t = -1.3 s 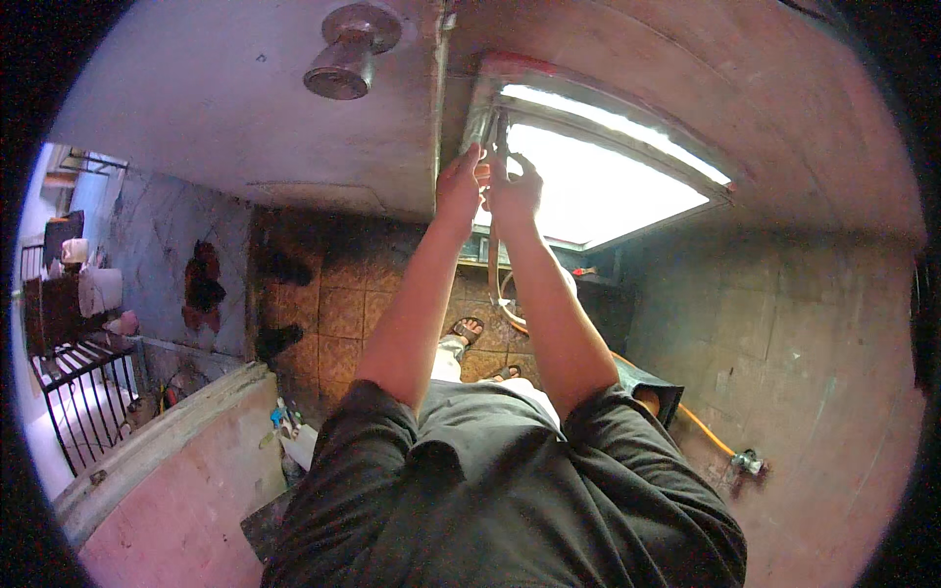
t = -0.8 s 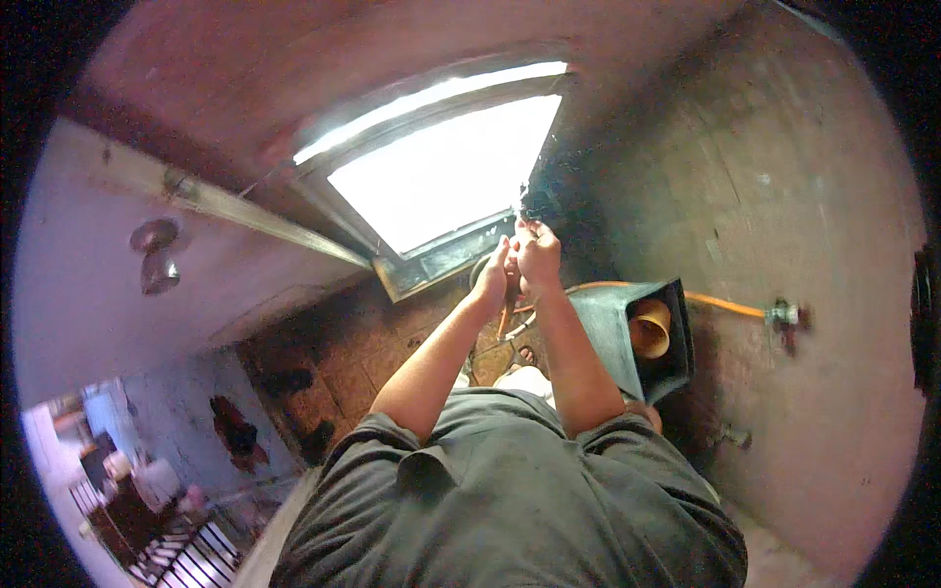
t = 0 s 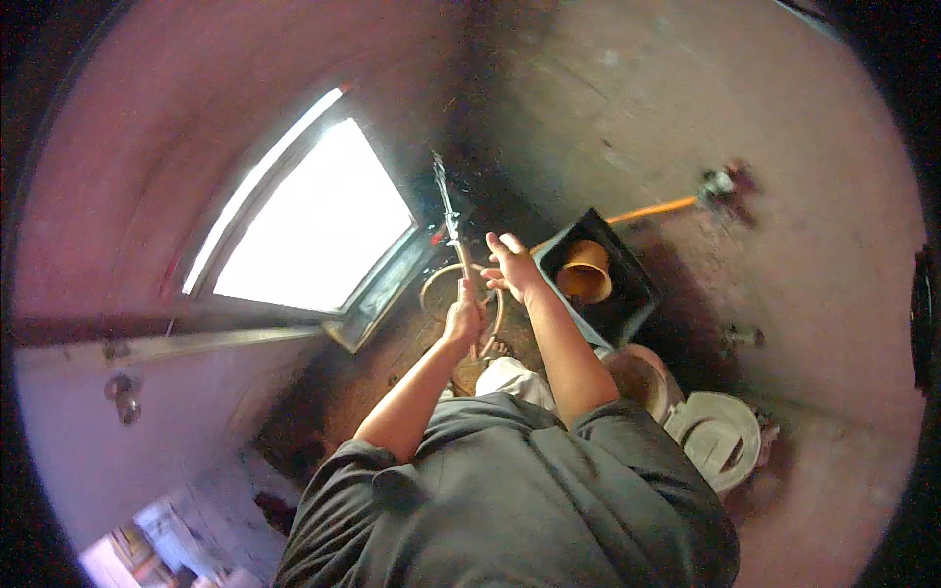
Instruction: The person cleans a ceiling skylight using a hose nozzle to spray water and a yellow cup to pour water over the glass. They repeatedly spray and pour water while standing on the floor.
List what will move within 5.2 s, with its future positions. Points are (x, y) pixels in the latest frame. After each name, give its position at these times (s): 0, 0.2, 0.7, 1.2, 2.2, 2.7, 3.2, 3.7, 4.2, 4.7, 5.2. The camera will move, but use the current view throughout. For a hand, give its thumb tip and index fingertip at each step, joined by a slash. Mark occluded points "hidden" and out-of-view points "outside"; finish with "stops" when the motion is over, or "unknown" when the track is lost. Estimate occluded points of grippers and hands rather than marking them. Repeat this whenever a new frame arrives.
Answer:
orange water hose: (472, 301) (456, 273) (453, 283) (468, 241) stops
yellow-orange plastic dipper: (585, 273) (585, 273) (585, 273) (585, 273) (566, 275) (602, 255) (393, 171) (471, 228) (330, 206) (493, 242) (260, 168)
rectangular framed mesh screen: (316, 225) (316, 225) (316, 225) (316, 225) (316, 225) (316, 225) (308, 237) (308, 244) (303, 254) stops
left hand: (461, 276)/(484, 308) (477, 267)/(486, 301) (503, 278)/(488, 319) (490, 159)/(472, 177) (513, 306)/(501, 298) (412, 309)/(408, 312) (243, 307)/(234, 304) (221, 304)/(204, 278) (217, 307)/(200, 280) (226, 308)/(202, 283) (234, 307)/(212, 279)
right hand: (491, 238)/(498, 242) (673, 247)/(664, 253) (727, 219)/(720, 218) (672, 262)/(665, 269) (580, 313)/(580, 305) (605, 281)/(605, 286) (395, 199)/(391, 201) (466, 232)/(462, 235) (325, 231)/(321, 232) (470, 264)/(467, 262) (268, 275)/(277, 240)

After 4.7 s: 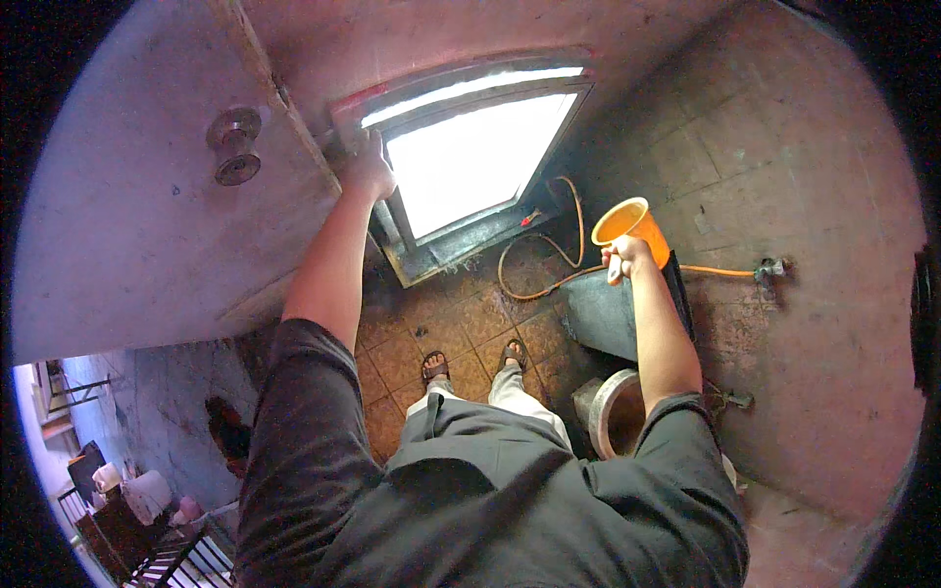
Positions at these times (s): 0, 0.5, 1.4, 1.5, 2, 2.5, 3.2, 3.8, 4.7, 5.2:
yellow-orange plastic dipper: (632, 234) (546, 69) (674, 236) (671, 240) (655, 263) (700, 313) (685, 304) (644, 305) (693, 306) (696, 315)
rectangular framed mesh screen: (473, 162) (458, 166) (472, 154) (474, 155) (484, 178) (516, 195) (521, 246) (500, 286) (491, 220) (482, 176)
left hand: (381, 155)/(368, 119) (379, 162)/(371, 124) (372, 145)/(362, 111) (373, 151)/(363, 115) (401, 181)/(385, 148) (468, 225)/(441, 198) (504, 218)/(506, 226) (475, 228)/(475, 239) (529, 187)/(521, 149) (504, 136)/(506, 109)
right hand: (610, 241)/(606, 239) (520, 143)/(533, 126) (651, 283)/(651, 278) (649, 283)/(649, 279) (637, 305)/(636, 300) (680, 343)/(682, 337) (673, 331)/(670, 334) (633, 333)/(631, 331) (689, 332)/(686, 333) (695, 350)/(691, 348)

